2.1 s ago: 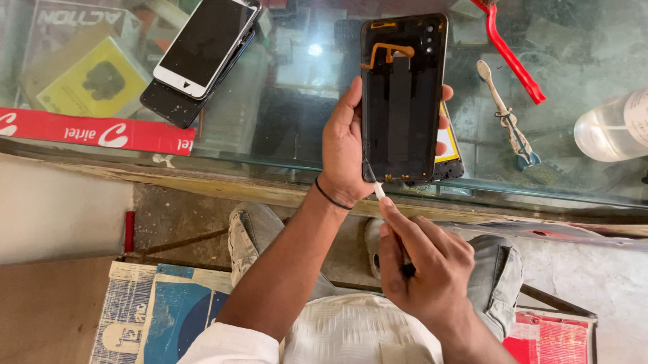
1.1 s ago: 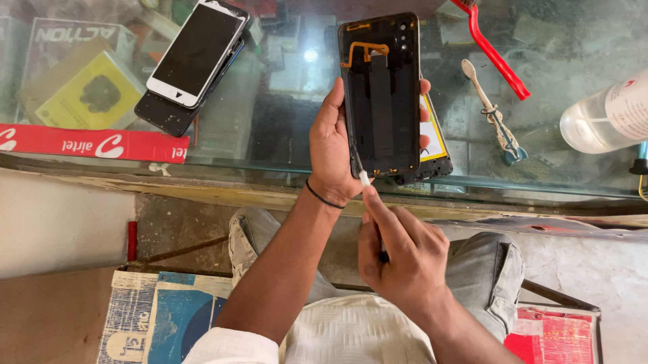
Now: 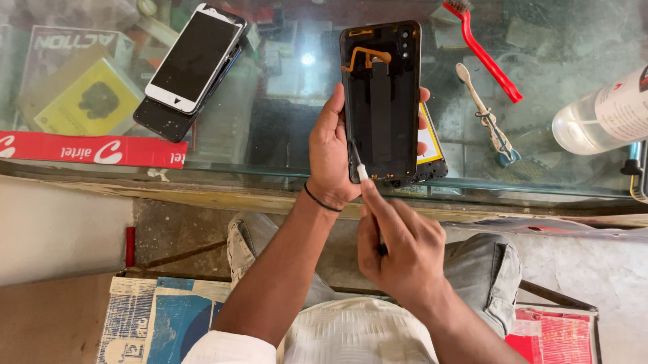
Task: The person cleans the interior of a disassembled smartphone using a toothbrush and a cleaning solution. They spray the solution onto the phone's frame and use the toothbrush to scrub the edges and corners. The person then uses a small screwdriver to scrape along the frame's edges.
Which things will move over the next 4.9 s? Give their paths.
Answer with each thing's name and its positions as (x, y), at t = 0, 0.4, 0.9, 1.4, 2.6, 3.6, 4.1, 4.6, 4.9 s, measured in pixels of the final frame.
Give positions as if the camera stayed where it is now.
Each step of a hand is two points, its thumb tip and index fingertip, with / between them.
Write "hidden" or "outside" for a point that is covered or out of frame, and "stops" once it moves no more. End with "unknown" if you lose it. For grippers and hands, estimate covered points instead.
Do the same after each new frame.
small white screwdriver: (364, 179) (364, 184) (359, 177) (360, 194) (364, 192) (365, 180) (365, 193) (366, 177) (366, 176)
right hand: (373, 210)/(369, 181) (373, 216)/(368, 187) (371, 212)/(364, 180) (365, 224)/(361, 190) (370, 220)/(364, 187) (373, 214)/(367, 183) (370, 217)/(365, 186) (375, 215)/(371, 184) (374, 210)/(370, 178)

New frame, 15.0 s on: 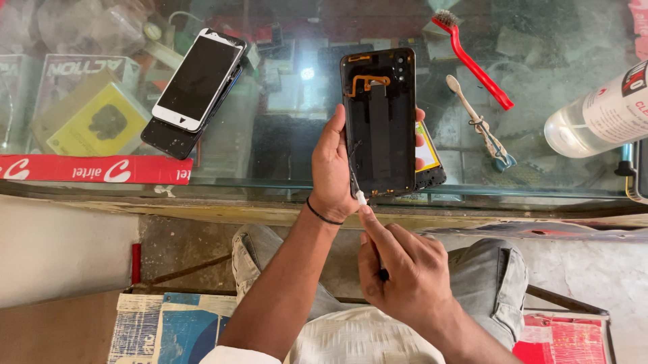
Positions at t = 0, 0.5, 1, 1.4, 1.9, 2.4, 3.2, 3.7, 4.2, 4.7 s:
small white screwdriver: (363, 205) (368, 217) (365, 222) (403, 226) (418, 233) (395, 237) (392, 227) (375, 211) (364, 210) (364, 208)
left hand: (335, 101)/(399, 100) (336, 102)/(400, 101) (333, 101)/(399, 97) (333, 103)/(398, 101) (332, 105)/(401, 98) (330, 117)/(399, 110) (328, 128)/(398, 122) (325, 113)/(393, 110) (325, 105)/(391, 101) (332, 107)/(400, 96)
right hand: (371, 234)/(364, 201) (376, 246)/(370, 216) (375, 252)/(366, 216) (415, 239)/(407, 216) (431, 251)/(436, 229) (403, 245)/(398, 227) (401, 235)/(399, 219) (385, 228)/(385, 210) (370, 225)/(368, 210) (369, 238)/(370, 208)

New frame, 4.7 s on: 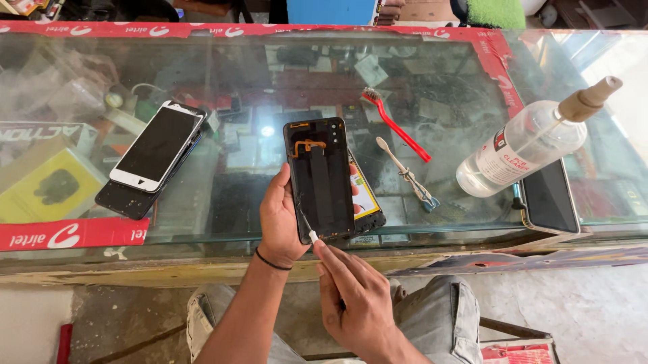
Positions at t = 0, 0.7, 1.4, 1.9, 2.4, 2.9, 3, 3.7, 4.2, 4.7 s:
small white screwdriver: (316, 242) (313, 233) (312, 223) (315, 222) (322, 220) (314, 236) (316, 223) (312, 230) (311, 214) (309, 215)
left hand: (285, 163)/(337, 153) (281, 157)/(333, 148) (281, 150)/(340, 154) (284, 151)/(346, 154) (281, 154)/(343, 151) (282, 154)/(344, 152) (285, 154)/(346, 154) (279, 144)/(340, 143) stops
right hand: (323, 268)/(320, 240) (324, 261)/(317, 233) (321, 251)/(314, 223) (322, 248)/(318, 219) (331, 249)/(326, 221) (323, 257)/(318, 230) (323, 251)/(320, 224) (319, 253)/(313, 221) (321, 247)/(314, 215) (320, 246)/(311, 216)

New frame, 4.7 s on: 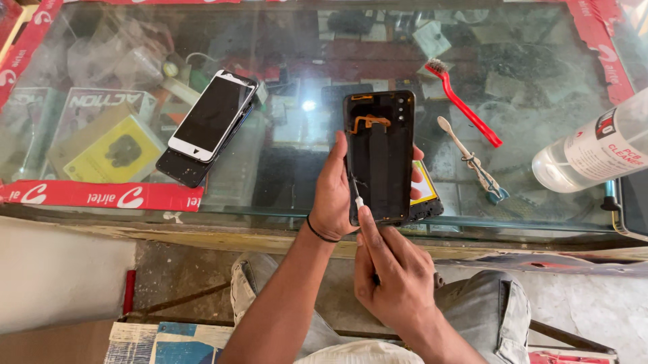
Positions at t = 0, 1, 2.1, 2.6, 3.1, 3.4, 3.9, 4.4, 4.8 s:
small white screwdriver: (360, 206) (363, 226) (357, 207) (356, 203) (354, 201) (355, 209) (357, 207) (356, 211) (357, 212)

